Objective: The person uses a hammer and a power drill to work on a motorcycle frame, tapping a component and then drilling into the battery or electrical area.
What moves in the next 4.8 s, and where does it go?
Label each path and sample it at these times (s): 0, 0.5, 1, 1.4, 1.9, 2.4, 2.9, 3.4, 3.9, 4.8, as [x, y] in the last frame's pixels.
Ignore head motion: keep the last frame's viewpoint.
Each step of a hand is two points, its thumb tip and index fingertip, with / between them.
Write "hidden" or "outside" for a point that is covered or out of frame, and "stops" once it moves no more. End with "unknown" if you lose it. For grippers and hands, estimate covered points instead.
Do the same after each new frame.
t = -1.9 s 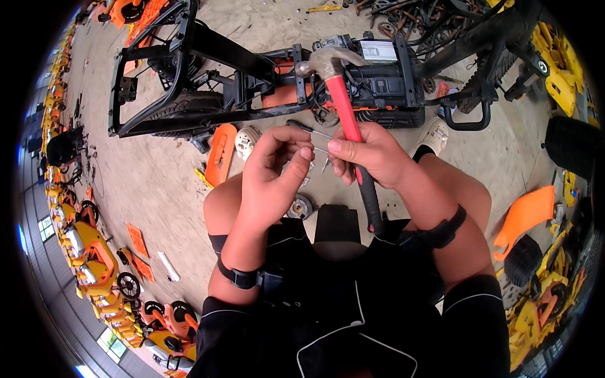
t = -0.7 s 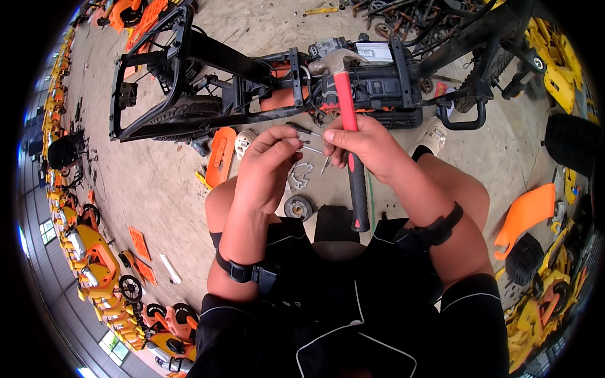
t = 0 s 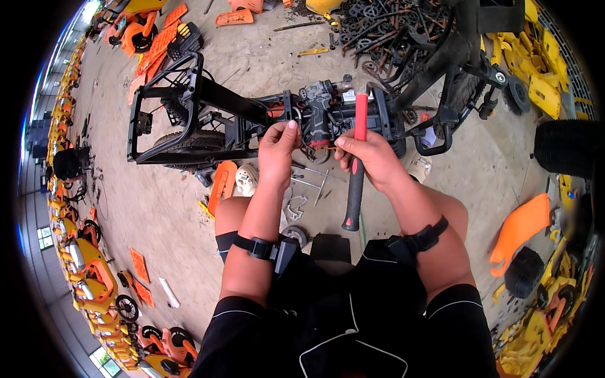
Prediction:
claw hammer with red and black handle: [360, 142] [338, 151] [328, 150] [337, 138] [353, 120] [339, 124] [325, 140] [345, 141] [342, 146] [279, 167]
left hand: [292, 122]/[297, 130] [276, 137]/[278, 132] [264, 139]/[269, 131] [283, 114]/[294, 124] [292, 97]/[296, 104] [277, 102]/[287, 99] [270, 121]/[280, 118] [272, 136]/[281, 144] [317, 161]/[321, 164] [291, 163]/[293, 166]
right hand: [341, 141]/[337, 144] [319, 153]/[317, 156] [309, 152]/[310, 156] [319, 137]/[318, 142] [336, 117]/[335, 123] [321, 125]/[320, 130] [307, 140]/[308, 144] [331, 139]/[329, 143] [327, 145]/[329, 144] [302, 151]/[301, 159]

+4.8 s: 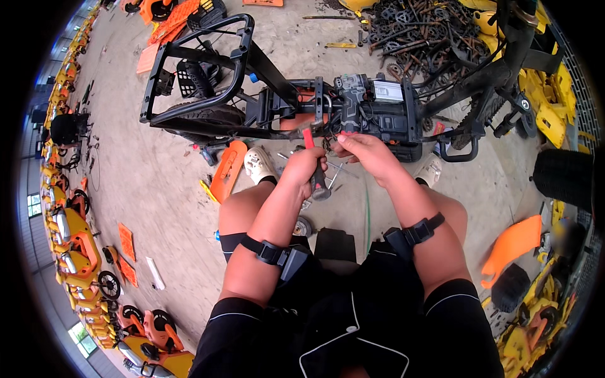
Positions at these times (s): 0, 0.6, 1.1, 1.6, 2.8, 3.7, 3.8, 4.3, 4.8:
claw hammer with red and black handle: [311, 151] [328, 140] [328, 143] [357, 131] [252, 112] [188, 28] [203, 35] [225, 37] [228, 42]
black and red cordless drill: [351, 105] [351, 105] [351, 105] [351, 105] [392, 118] [394, 145] [396, 146] [384, 150] [375, 150]
left hand: [325, 149]/[325, 153] [339, 164]/[337, 160] [338, 166]/[338, 168] [357, 173]/[351, 151] [274, 121]/[274, 133] [205, 58]/[197, 58] [213, 61]/[204, 63] [226, 45]/[214, 55] [261, 78]/[217, 49]
right hand: [341, 138]/[336, 147] [337, 147]/[333, 151] [362, 144]/[362, 140] [367, 119]/[378, 118] [363, 137]/[373, 110] [391, 125]/[390, 127] [393, 125]/[393, 127] [380, 133]/[379, 133] [370, 134]/[368, 134]

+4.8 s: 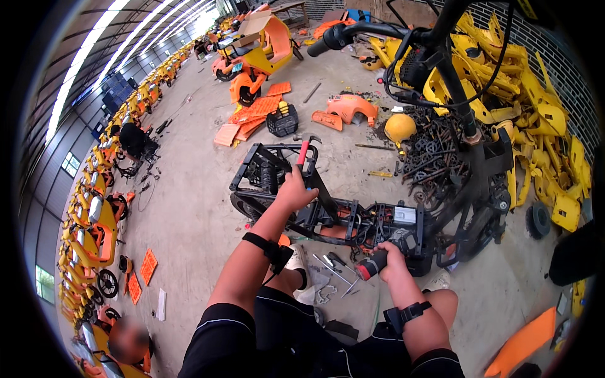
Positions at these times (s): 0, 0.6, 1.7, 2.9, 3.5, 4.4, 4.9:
claw hammer with red and black handle: [301, 163] [300, 163] [300, 161] [287, 153] [290, 166] [288, 170] [286, 171]
black and red cordless drill: [382, 255] [369, 255] [356, 262] [381, 261] [376, 263] [381, 267] [388, 238]
left hand: [315, 193]/[293, 165] [313, 190]/[292, 178] [311, 190]/[293, 185] [299, 178]/[288, 182] [293, 187]/[283, 189] [301, 195]/[289, 187] [298, 197]/[282, 185]
right hand: [380, 244]/[379, 244] [364, 245]/[364, 245] [352, 252]/[351, 254] [373, 253]/[372, 254] [368, 255]/[367, 256] [371, 262]/[371, 263] [380, 239]/[398, 235]

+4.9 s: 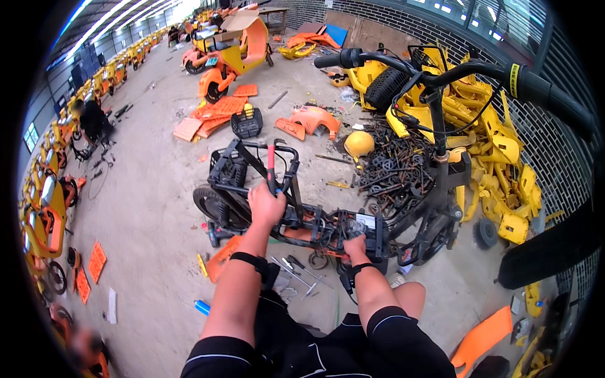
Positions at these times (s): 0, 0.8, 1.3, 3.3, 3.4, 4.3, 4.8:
claw hammer with red and black handle: [270, 167] [254, 160] [221, 219] [229, 201] [230, 200] [251, 156] [258, 155]
left hand: [279, 194]/[264, 181] [269, 195]/[259, 182] [244, 218]/[247, 225] [254, 205]/[257, 212] [254, 205]/[257, 211] [255, 223]/[239, 212] [262, 225]/[246, 214]
right hand: [345, 241]/[361, 239] [311, 176]/[314, 168] [232, 164]/[235, 159] [224, 159]/[232, 151] [224, 159]/[232, 151] [242, 160]/[255, 167] [250, 158]/[261, 164]

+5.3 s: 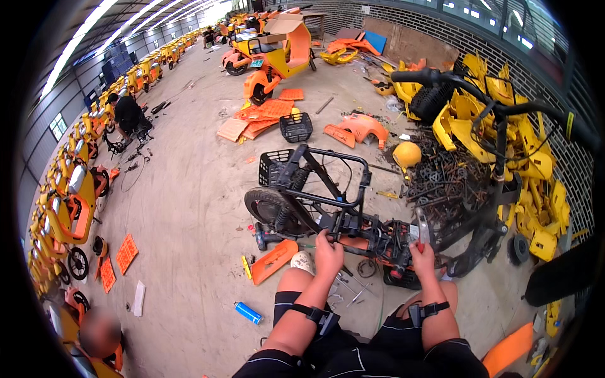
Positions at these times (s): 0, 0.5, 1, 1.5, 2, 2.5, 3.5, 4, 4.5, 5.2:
claw hammer with red and black handle: [421, 246] [414, 251] [400, 237] [385, 211] [381, 212] [377, 213] [378, 219] [383, 223] [378, 223] [391, 213]
left hand: [334, 244]/[324, 231] [366, 227]/[366, 216] [353, 192]/[344, 198] stops
right hand: [410, 240]/[412, 243] [411, 241]/[411, 247] [400, 226]/[391, 233] [386, 201]/[376, 211] unknown

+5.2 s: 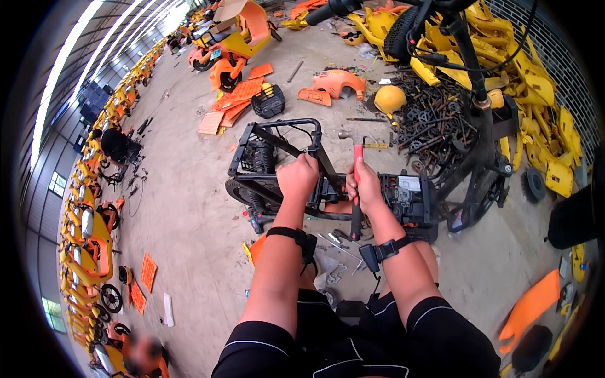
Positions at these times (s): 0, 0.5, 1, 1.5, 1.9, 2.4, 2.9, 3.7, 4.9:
claw hammer with red and black handle: [358, 172] [391, 133] [458, 80] [476, 75] [483, 74] [482, 74] [481, 68] [376, 234] [351, 218]
left hand: [307, 157]/[304, 167] [309, 156]/[305, 167] [308, 158]/[306, 168] [309, 157]/[306, 168] [309, 157]/[306, 168] [309, 158]/[306, 168] [310, 157]/[306, 167] [299, 172]/[305, 176] [365, 214]/[364, 219]
right hand: [361, 157]/[350, 171] [383, 133]/[385, 137] [440, 62]/[453, 64] [465, 59]/[469, 62] [469, 56]/[471, 57] [472, 60]/[473, 61] [466, 56]/[472, 52] [364, 221]/[364, 231] [545, 223]/[560, 142]

